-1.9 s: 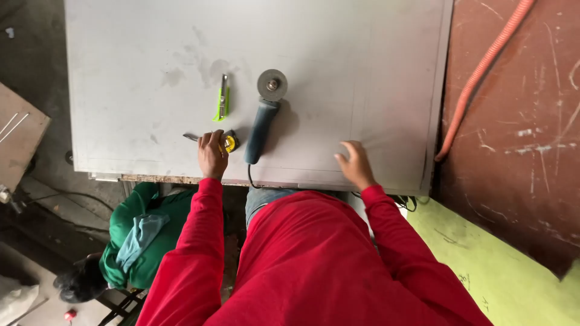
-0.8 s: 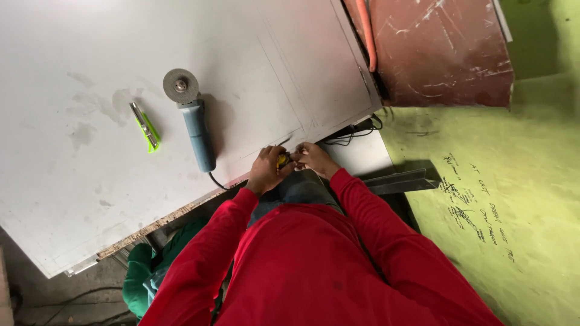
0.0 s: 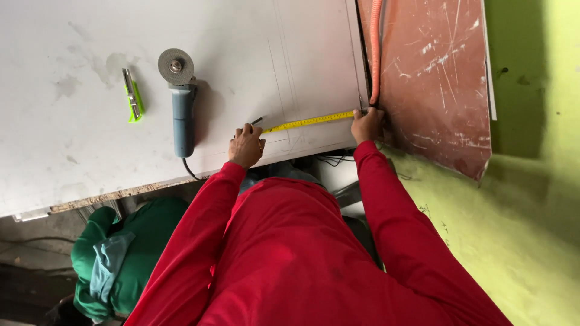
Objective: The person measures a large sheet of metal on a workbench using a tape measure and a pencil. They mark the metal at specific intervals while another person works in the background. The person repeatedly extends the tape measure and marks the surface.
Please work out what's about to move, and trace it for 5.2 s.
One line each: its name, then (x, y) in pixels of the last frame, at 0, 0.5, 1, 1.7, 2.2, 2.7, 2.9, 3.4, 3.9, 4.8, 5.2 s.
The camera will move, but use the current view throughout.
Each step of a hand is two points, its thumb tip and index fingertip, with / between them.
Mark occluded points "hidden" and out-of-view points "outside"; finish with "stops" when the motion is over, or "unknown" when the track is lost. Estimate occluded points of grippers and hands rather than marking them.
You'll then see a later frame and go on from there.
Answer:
yellow and black tape measure: (256, 140) (259, 142) (258, 144) (259, 143) (259, 144) (253, 145) (247, 145) (164, 155) (115, 173) (105, 176) (105, 176)
left hand: (264, 142)/(260, 133) (268, 143)/(264, 135) (267, 144)/(264, 137) (267, 144)/(264, 137) (267, 146)/(264, 137) (260, 145)/(255, 132) (253, 144)/(248, 130) (161, 153)/(149, 143) (113, 167)/(87, 157) (134, 178)/(144, 174) (139, 185)/(146, 180)
right hand: (355, 108)/(368, 108) (361, 113)/(365, 111) (361, 114)/(366, 111) (349, 116)/(366, 109) (352, 116)/(366, 110) (340, 107)/(346, 108) (305, 119)/(309, 117) (228, 152)/(236, 131) (184, 167)/(195, 158) (131, 196)/(134, 175) (145, 193)/(151, 175)

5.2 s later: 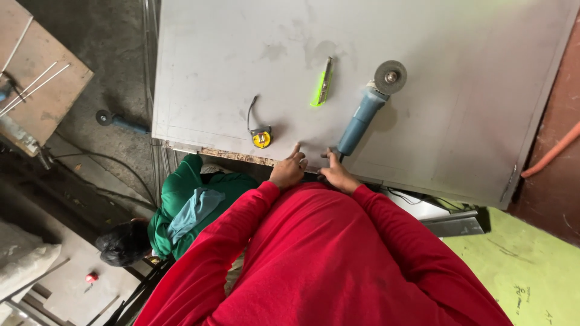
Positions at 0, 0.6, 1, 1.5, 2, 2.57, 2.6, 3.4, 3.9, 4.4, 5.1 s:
short orange pencil: hidden (308, 168) (308, 165) (303, 132) (298, 131) (294, 128) (293, 128) (299, 114) (304, 125) (308, 135) (308, 137)
left hand: (306, 161)/(305, 158) (307, 163)/(303, 160) (304, 166)/(302, 158) (300, 130)/(298, 126) (293, 133)/(290, 122) (293, 129)/(289, 126) (293, 127)/(289, 127) (307, 121)/(302, 128) (321, 38)/(320, 13) (308, 139)/(304, 141) (313, 140)/(308, 138)
right hand: (317, 172)/(320, 156) (313, 171)/(319, 153) (302, 169)/(316, 148) (310, 130)/(325, 109) (309, 134)/(329, 115) (307, 134)/(330, 115) (307, 134)/(330, 115) (310, 126)/(334, 127) (341, 48)/(360, 14) (309, 153)/(317, 135) (308, 157)/(317, 129)

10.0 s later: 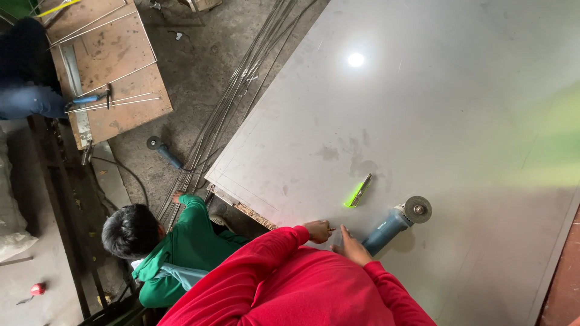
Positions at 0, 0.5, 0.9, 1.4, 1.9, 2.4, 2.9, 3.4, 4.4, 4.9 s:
short orange pencil: (331, 229) (331, 229) (330, 228) (329, 231) (330, 230) (328, 230) (329, 231) (331, 207) stops
left hand: (334, 232)/(327, 229) (334, 233)/(327, 230) (337, 233)/(331, 230) (334, 234)/(328, 231) (336, 235)/(331, 231) (335, 235)/(329, 231) (334, 235)/(328, 230) (335, 212)/(330, 211) (331, 214)/(325, 213) (341, 202)/(335, 211)
right hand: (327, 246)/(343, 225) (328, 246)/(343, 225) (328, 246)/(342, 225) (329, 246)/(343, 226) (328, 248)/(342, 227) (328, 245)/(341, 225) (327, 245)/(342, 225) (329, 242)/(342, 223) (369, 245)/(383, 249) (378, 274)/(387, 270)

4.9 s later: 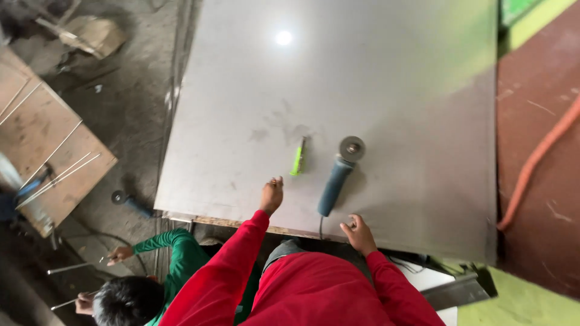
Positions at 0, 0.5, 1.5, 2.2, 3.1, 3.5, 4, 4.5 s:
short orange pencil: (274, 184) (365, 206) (377, 196) (376, 196) (395, 206) (384, 207) (387, 205) (391, 207)
large grey metal sheet: (340, 113) (340, 113) (340, 113) (340, 113) (340, 113) (338, 127) (341, 126) (343, 127)
left hand: (282, 173)/(283, 184) (378, 212)/(375, 206) (388, 225)/(383, 202) (387, 224)/(381, 205) (405, 229)/(401, 210) (393, 231)/(389, 211) (397, 228)/(392, 208) (400, 231)/(397, 212)
right hand: (340, 222)/(351, 215) (410, 224)/(422, 216) (418, 218)/(434, 193) (452, 223)/(483, 214) (467, 206)/(489, 214) (476, 206)/(495, 217) (483, 203)/(496, 217) (474, 206)/(494, 215)

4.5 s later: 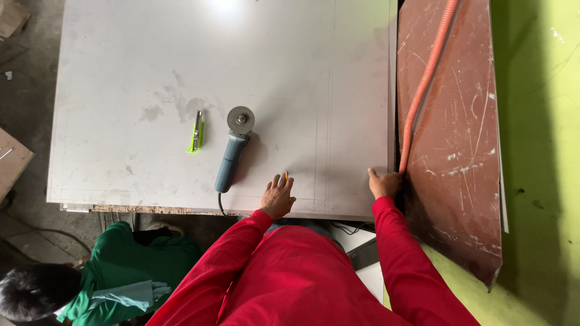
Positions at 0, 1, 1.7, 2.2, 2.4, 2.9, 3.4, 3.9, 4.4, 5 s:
short orange pencil: (286, 177) (297, 173) (294, 174) (287, 178) (286, 179) (278, 183) (254, 195) (183, 184) (112, 173) hidden
large grey metal sheet: (225, 96) (209, 108) (214, 125) (214, 124) (215, 122) (238, 103) stops
left hand: (295, 200)/(292, 181) (303, 197)/(301, 178) (298, 198)/(299, 179) (292, 203)/(292, 183) (291, 204)/(291, 184) (287, 207)/(285, 186) (270, 197)/(265, 194) (212, 188)/(204, 181) (124, 169)/(105, 166) (132, 173)/(117, 170)
right hand: (372, 168)/(393, 174) (354, 179)/(372, 182) (358, 181)/(371, 180) (358, 180)/(371, 180) (357, 182)/(371, 180) (360, 178)/(375, 177) (286, 193)/(288, 176) (256, 198)/(265, 174) (213, 203)/(208, 179) (210, 203)/(206, 179)

